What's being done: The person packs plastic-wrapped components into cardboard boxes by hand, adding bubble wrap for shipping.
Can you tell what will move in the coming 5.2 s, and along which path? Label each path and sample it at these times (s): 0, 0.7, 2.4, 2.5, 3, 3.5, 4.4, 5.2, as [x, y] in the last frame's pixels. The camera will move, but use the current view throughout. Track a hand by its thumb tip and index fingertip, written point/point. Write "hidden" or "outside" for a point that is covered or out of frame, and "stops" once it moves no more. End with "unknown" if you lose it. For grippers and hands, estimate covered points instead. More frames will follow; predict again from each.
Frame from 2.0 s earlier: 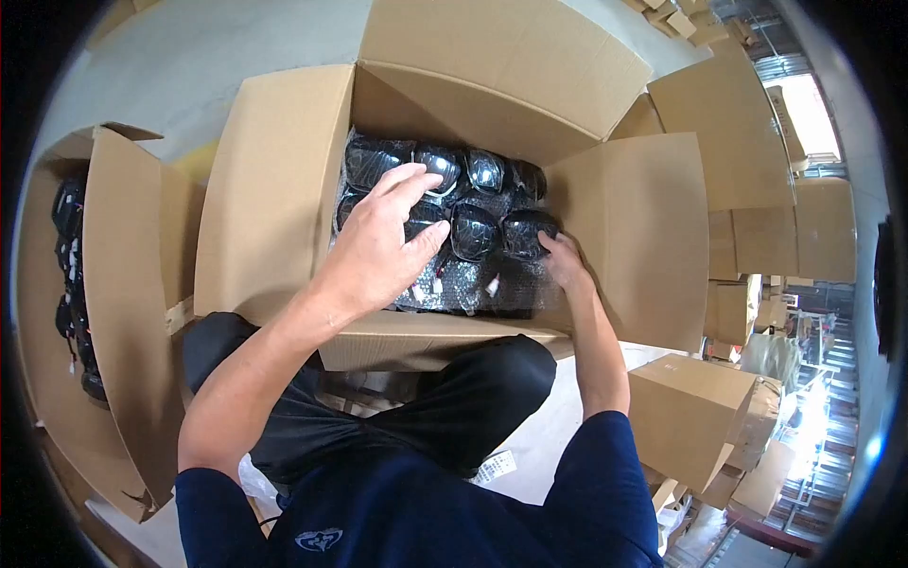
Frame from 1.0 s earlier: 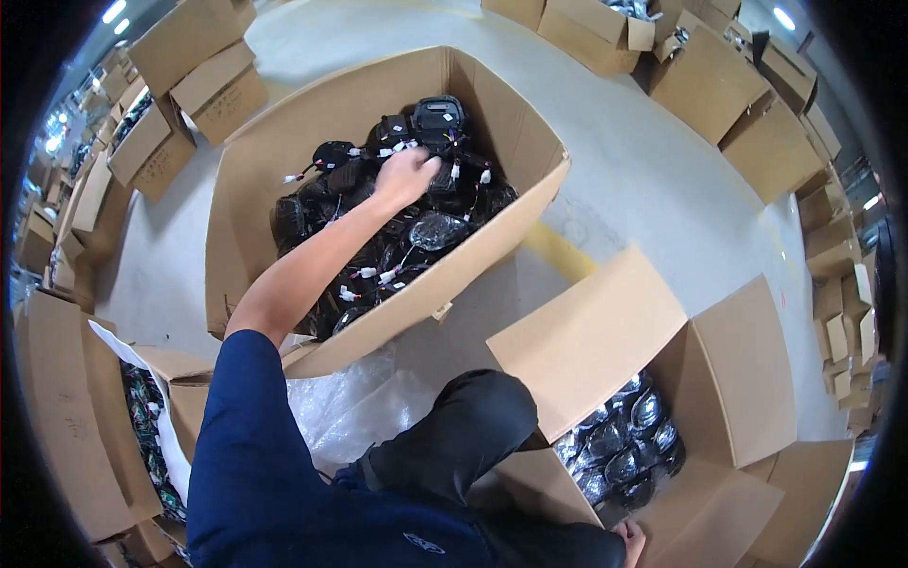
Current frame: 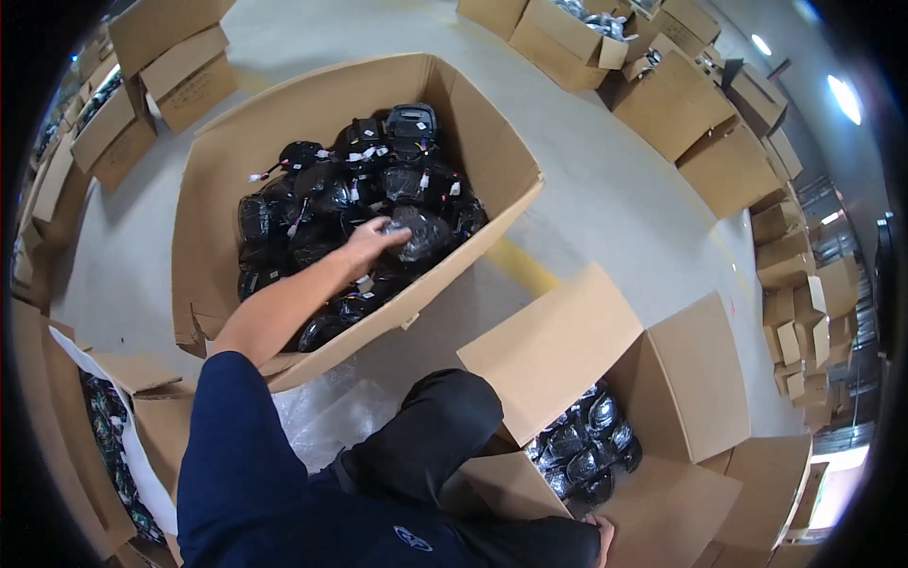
black plastic-wrapped component: [418, 234] [705, 421] [661, 375] [662, 384] [603, 467] [543, 469] hidden hidden
left hand: [411, 233]/[405, 223] [643, 435]/[661, 353] [647, 364]/[640, 334] [643, 372]/[642, 342] [660, 394]/[652, 365] [657, 415]/[650, 390] [664, 415]/[661, 396] [364, 249]/[381, 230]
right hand: [589, 519]/[588, 521] [696, 437]/[690, 410] [569, 428]/[577, 433] [618, 439]/[638, 433] [585, 476]/[598, 471] [557, 468]/[550, 466] [543, 483]/[546, 488] [576, 511]/[577, 514]

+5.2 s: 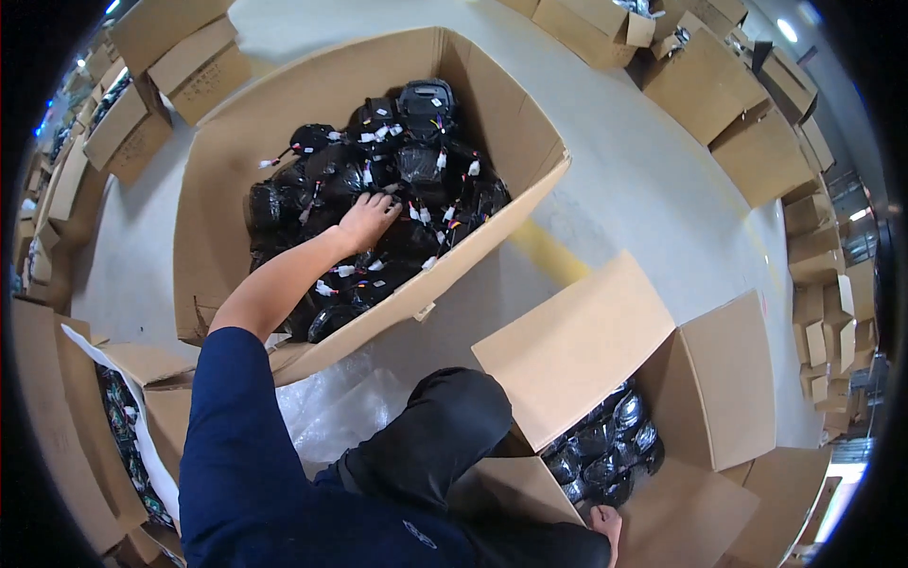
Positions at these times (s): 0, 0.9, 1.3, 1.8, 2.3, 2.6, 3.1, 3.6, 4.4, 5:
black plastic-wrapped component: hidden hidden [483, 199] [697, 494] [685, 508] [586, 501] [576, 501] [571, 488] stops
black plastic-wrapped component: hidden hidden [391, 115] [704, 390] [686, 421] [689, 423] [690, 419] [696, 414] [704, 489] [600, 519]
left hand: [378, 232]/[396, 211] [403, 204]/[408, 195] [347, 46]/[408, 33] [740, 356]/[736, 340] [690, 363]/[697, 377] [691, 363]/[691, 367] [694, 362]/[694, 364] [699, 359]/[697, 360] [660, 467]/[653, 458] [635, 484]/[627, 477]
right hand: [593, 510]/[594, 513] [603, 513]/[602, 512] [617, 463]/[619, 448] [682, 513]/[726, 517] [676, 515]/[681, 508] [599, 487]/[588, 484] [593, 492]/[579, 488] [559, 504]/[590, 486] [688, 483]/[679, 466] [590, 512]/[602, 508]

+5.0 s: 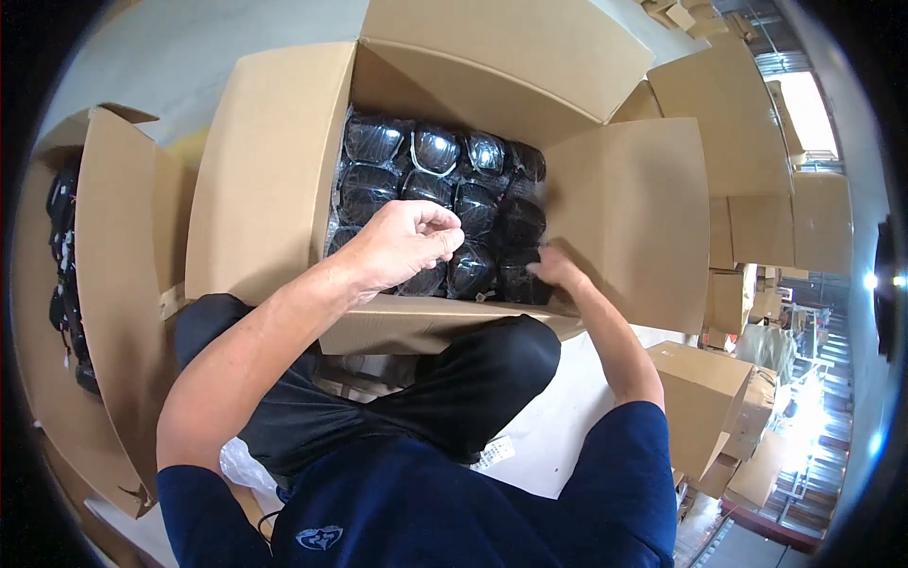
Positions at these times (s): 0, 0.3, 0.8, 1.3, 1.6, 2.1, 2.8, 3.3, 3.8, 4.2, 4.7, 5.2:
black plastic-wrapped component: [525, 277] [521, 273] [508, 263] [508, 263] [508, 263] [508, 263] [508, 263] [508, 263] hidden hidden hidden hidden
clear bubble wrap sheet: [244, 466] [244, 466] [244, 466] [244, 466] [244, 466] [203, 426] hidden [609, 221] [499, 184] [464, 201] [460, 202] [440, 212]
left hand: [463, 234]/[458, 230] [461, 228]/[458, 227] [438, 182]/[443, 168] [238, 407]/[234, 405] [256, 368]/[236, 363] [185, 384]/[183, 389] unknown
right hand: [524, 270]/[535, 254] [522, 294]/[529, 249] [497, 265]/[513, 210] [520, 272]/[523, 257] [521, 266]/[533, 261] [484, 248]/[482, 230] unknown

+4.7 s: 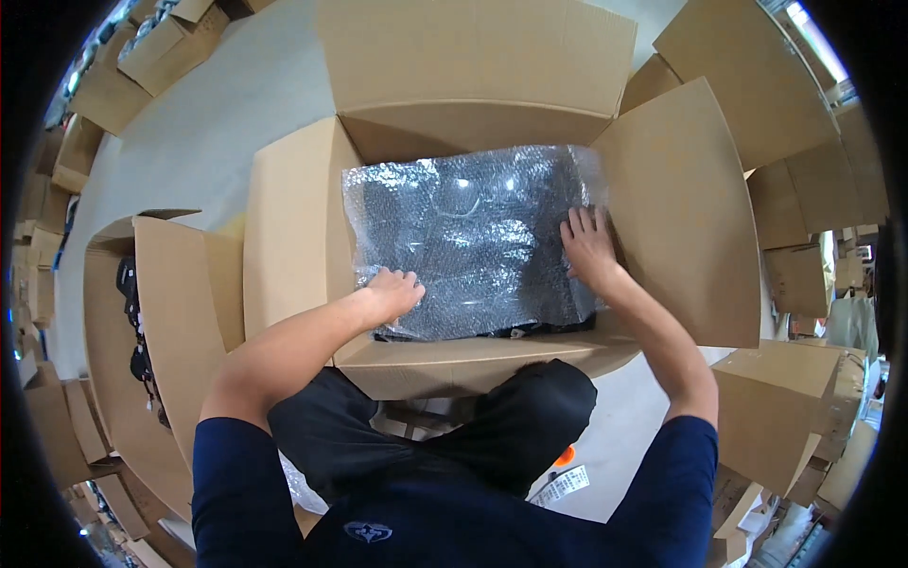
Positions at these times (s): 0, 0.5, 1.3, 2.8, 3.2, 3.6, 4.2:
clear bubble wrap sheet: [475, 241] [464, 257] stops
left hand: [396, 322]/[411, 291] [432, 272]/[434, 257] [164, 327]/[151, 335] [161, 308]/[151, 292] [157, 301]/[153, 295] [149, 324]/[148, 321] [115, 371]/[117, 366]
right hand: [567, 273]/[562, 225] [577, 303]/[583, 274] [557, 287]/[571, 293] [565, 301]/[576, 301] [589, 299]/[596, 307] [582, 299]/[591, 299] [576, 282]/[586, 282]

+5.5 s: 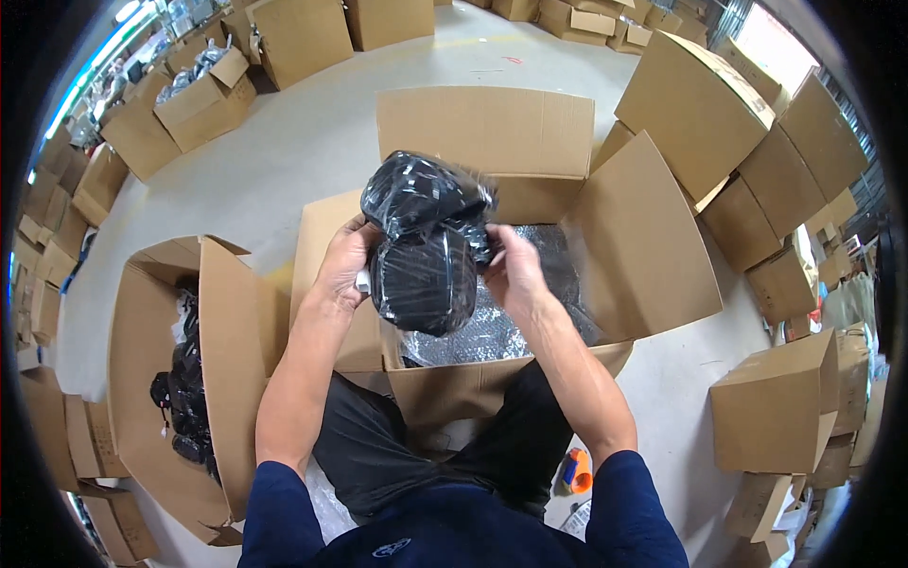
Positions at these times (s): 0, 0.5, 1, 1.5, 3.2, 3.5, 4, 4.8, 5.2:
black plastic-wrapped component: [465, 210] [532, 182] [419, 241] [422, 240] [411, 237] stops
black plastic-wrapped component: [411, 196] [387, 238] [306, 239] [334, 219] [478, 240] [469, 241] [461, 222] stops
black plastic-wrapped component: hidden hidden [356, 236] [379, 221] hidden [412, 255] [424, 246] [449, 255] [485, 257]
black plastic-wrapped component: [423, 280] [400, 314] [347, 282] [376, 266] [416, 299] [413, 285] [457, 309] [476, 336] [471, 317]
left hand: [389, 218]/[398, 213] [386, 266]/[389, 272] [310, 242]/[316, 252] [345, 238]/[351, 244] [425, 274]/[429, 278] [407, 253]/[414, 252] [471, 296]/[476, 280] [496, 326]/[503, 308] [487, 308]/[485, 279]
right hand: [492, 226]/[484, 224] [550, 177]/[559, 172] [427, 233]/[434, 224] [432, 238]/[445, 228] [487, 239]/[493, 241] [480, 246]/[495, 241] [482, 246]/[466, 277] [482, 247]/[436, 278] [505, 247]/[493, 252]

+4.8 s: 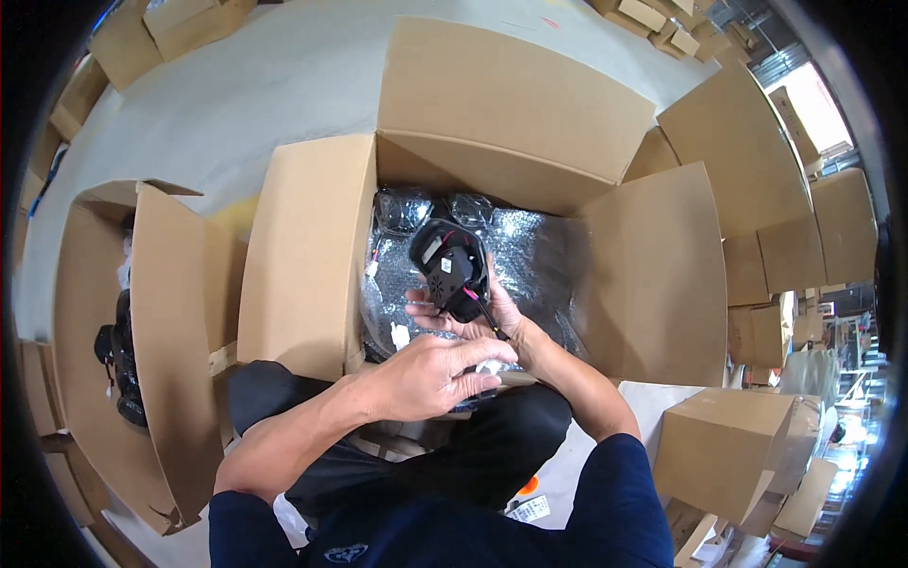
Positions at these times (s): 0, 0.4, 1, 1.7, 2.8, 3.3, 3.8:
black plastic-wrapped component: [470, 210] [470, 210] [470, 210] hidden [470, 205] [470, 208] [501, 203]
black plastic-wrapped component: [451, 266] [486, 254] [516, 218] stops
black plastic-wrapped component: [472, 395] [468, 364] [426, 288] [464, 241] [554, 232] stops
left hand: [498, 379]/[509, 355] [488, 349]/[492, 306] [440, 309]/[415, 272] [439, 281]/[426, 262] [479, 338]/[474, 305] [487, 353]/[483, 316] [495, 327]/[489, 293]
right hand: [490, 250]/[422, 272] [513, 249]/[495, 247] [522, 222]/[531, 223] [494, 249]/[469, 247] [477, 213]/[487, 191] [474, 232]/[467, 210] [486, 231]/[494, 225]

